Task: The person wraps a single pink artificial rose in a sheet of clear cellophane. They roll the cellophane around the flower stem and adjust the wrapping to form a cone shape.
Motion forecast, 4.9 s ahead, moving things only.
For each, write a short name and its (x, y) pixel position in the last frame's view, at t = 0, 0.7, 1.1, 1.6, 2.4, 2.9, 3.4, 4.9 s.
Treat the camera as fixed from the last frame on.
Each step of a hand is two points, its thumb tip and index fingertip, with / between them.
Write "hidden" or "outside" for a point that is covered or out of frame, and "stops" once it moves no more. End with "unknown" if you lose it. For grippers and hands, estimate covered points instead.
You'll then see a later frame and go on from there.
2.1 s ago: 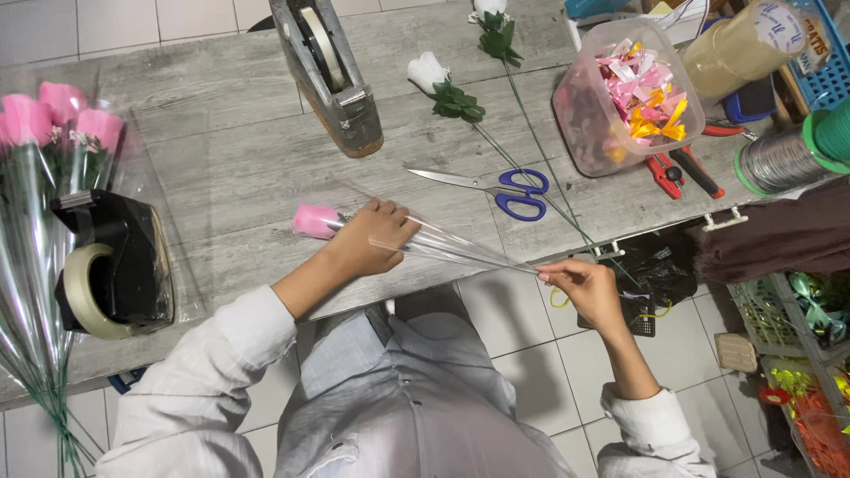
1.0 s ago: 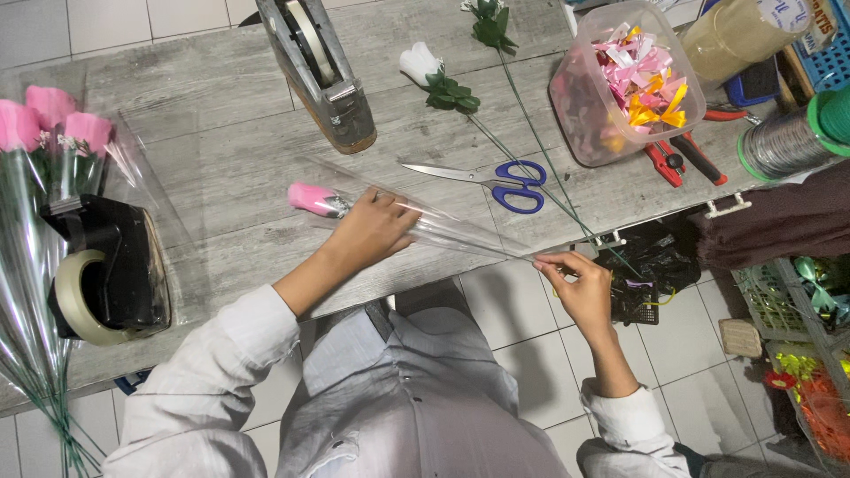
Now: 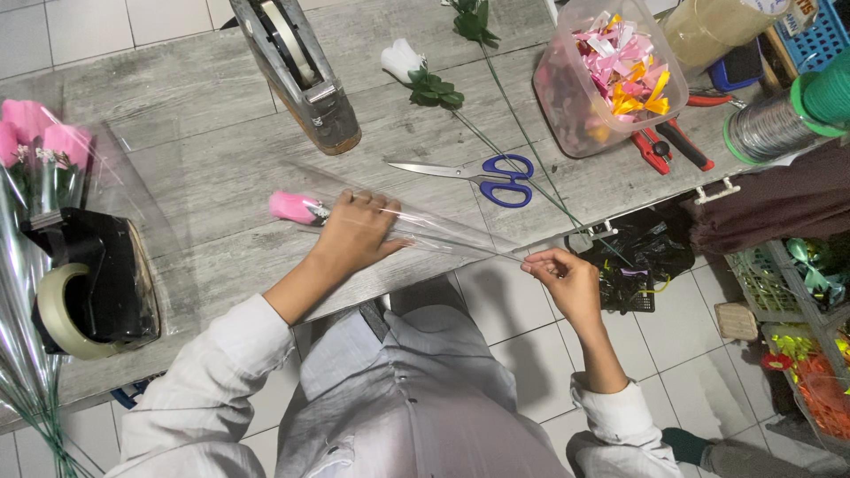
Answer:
pink artificial rose with green stem: (392, 232) (395, 230) (399, 233) (403, 239) (412, 231) stops
left hand: (408, 244)/(395, 207) (383, 235)/(390, 218) (386, 239)/(390, 217) (404, 257)/(388, 218) (413, 255)/(397, 208) (411, 246)/(401, 207) (412, 245)/(396, 208) (405, 250)/(398, 216)
right hand: (528, 269)/(529, 256) (533, 272)/(530, 267) (538, 272)/(535, 264) (540, 275)/(535, 268) stops

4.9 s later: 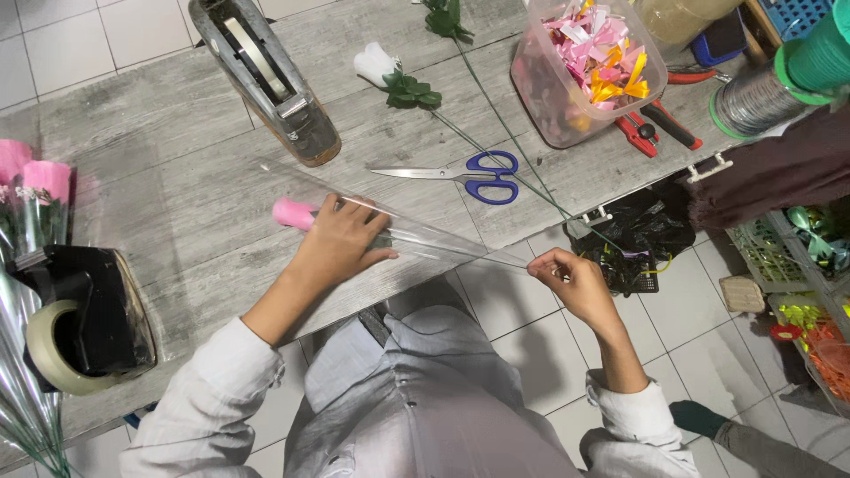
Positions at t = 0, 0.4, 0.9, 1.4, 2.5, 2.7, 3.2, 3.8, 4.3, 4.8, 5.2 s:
pink artificial rose with green stem: (394, 239) (390, 240) (387, 247) (383, 254) (377, 230) (374, 231) (371, 230) (365, 239) (366, 241) (369, 235) (363, 239)
clear cellophane sheet: (402, 228) (398, 226) (401, 223) (398, 213) (391, 226) (387, 232) (383, 234) (392, 225) (398, 224) (376, 235) (383, 220)
left hand: (393, 257)/(383, 223) (387, 237)/(389, 199) (414, 222)/(400, 193) (432, 244)/(403, 201) (402, 243)/(393, 208) (382, 278)/(378, 241) (313, 345)/(354, 296) (382, 221)/(384, 213) (372, 206)/(373, 202) (320, 304)/(326, 301) (326, 202)/(329, 201)
right hand: (531, 274)/(531, 265) (525, 274)/(524, 267) (519, 274)/(513, 272) (514, 282)/(513, 277) (514, 259)/(513, 253) (512, 260)/(512, 254) (502, 270)/(502, 264) (496, 275)/(491, 268) (490, 280)/(493, 265) (500, 271)/(496, 260) (499, 263)/(496, 260)

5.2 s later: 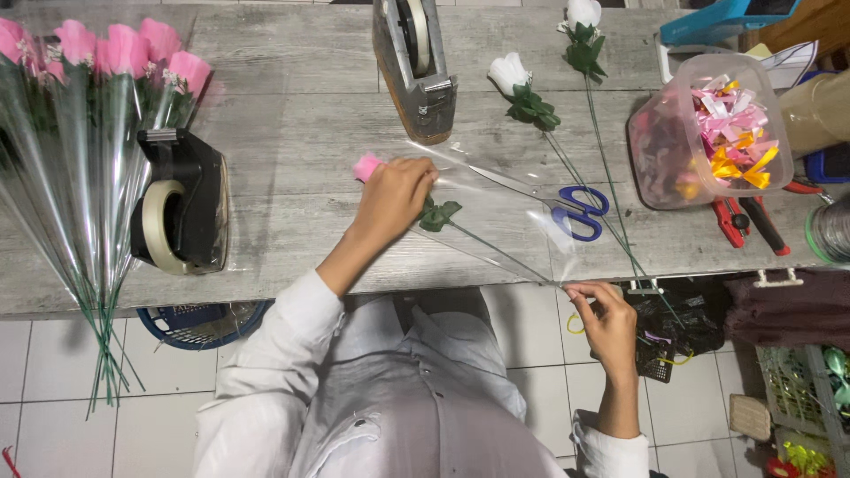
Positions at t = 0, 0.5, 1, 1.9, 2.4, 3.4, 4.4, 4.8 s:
pink artificial rose with green stem: (453, 223) (460, 220) (462, 223) (463, 224) (465, 224) (467, 229) (463, 239) (460, 242)
clear cellophane sheet: (478, 212) (487, 211) (494, 213) (493, 213) (495, 214) (493, 218) (491, 229) (486, 230)
left hand: (436, 177)/(436, 177) (445, 166)/(436, 172) (495, 260)/(498, 230) (482, 257)/(492, 220) (482, 257)/(498, 214) (497, 258)/(506, 238) (465, 259)/(461, 242) (447, 270)/(450, 248)
right hand: (571, 292)/(569, 287) (580, 302)/(578, 281) (578, 295)/(578, 285) (583, 300)/(585, 284) (584, 301)/(582, 289) (592, 303)/(589, 295) stops

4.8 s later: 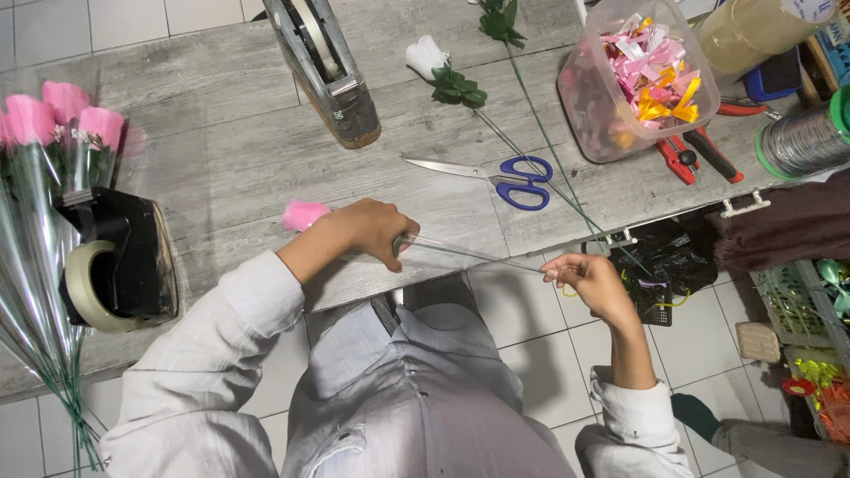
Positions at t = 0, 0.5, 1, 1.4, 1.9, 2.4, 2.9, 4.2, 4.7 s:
pink artificial rose with green stem: (408, 240) (413, 245) (411, 248) (409, 249) (405, 252) (409, 254) stops
right hand: (554, 275)/(544, 269) (553, 281)/(544, 267) (557, 281)/(550, 272) (551, 285)/(546, 285) (551, 284)/(542, 282) (551, 301)/(548, 291) (548, 300)/(543, 295) (545, 308)/(543, 276) (547, 307)/(544, 303)

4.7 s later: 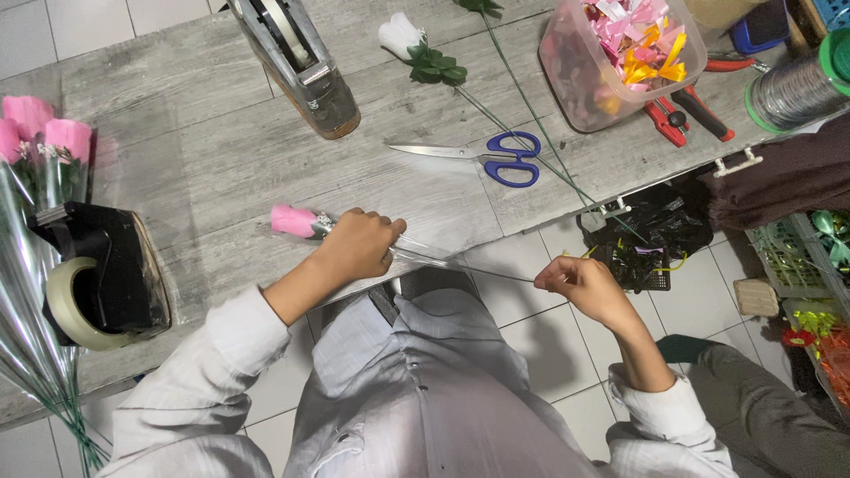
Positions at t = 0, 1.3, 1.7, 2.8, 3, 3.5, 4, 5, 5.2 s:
left hand: (384, 253)/(393, 232) (380, 259)/(386, 233) (378, 260)/(396, 221) (425, 278)/(416, 251) (420, 269)/(420, 247) (419, 276)/(414, 245) (419, 272)/(406, 243) (410, 266)/(397, 245) (408, 253)/(403, 230)
right hand: (539, 286)/(537, 281) (538, 288)/(535, 277) (535, 289)/(531, 281) (545, 288)/(542, 276) (543, 284)/(540, 252) (539, 280)/(535, 271) (541, 279)/(538, 267) (543, 277)/(539, 269) (545, 268)/(542, 260)

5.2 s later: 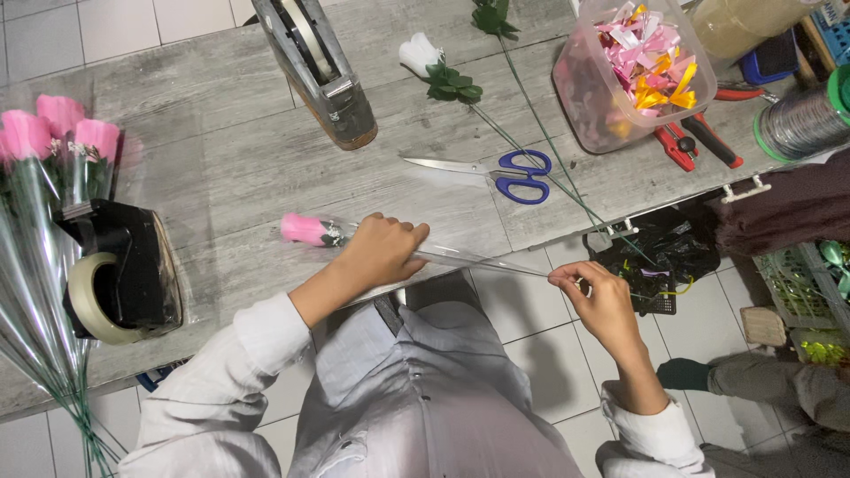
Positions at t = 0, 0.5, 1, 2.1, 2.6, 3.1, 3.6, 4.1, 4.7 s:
left hand: (420, 262)/(416, 239) (421, 259)/(413, 238) (419, 260)/(410, 239) (411, 264)/(416, 237) (409, 244)/(418, 225) (425, 259)/(417, 229) (421, 257)/(420, 227) stops
right hand: (555, 283)/(552, 275) (549, 286)/(544, 271) (552, 282)/(545, 278) (544, 282)/(544, 275) (546, 276)/(541, 267) (544, 272)/(540, 266) (541, 283)/(537, 278) (540, 283)/(535, 280) (544, 282)/(542, 270)

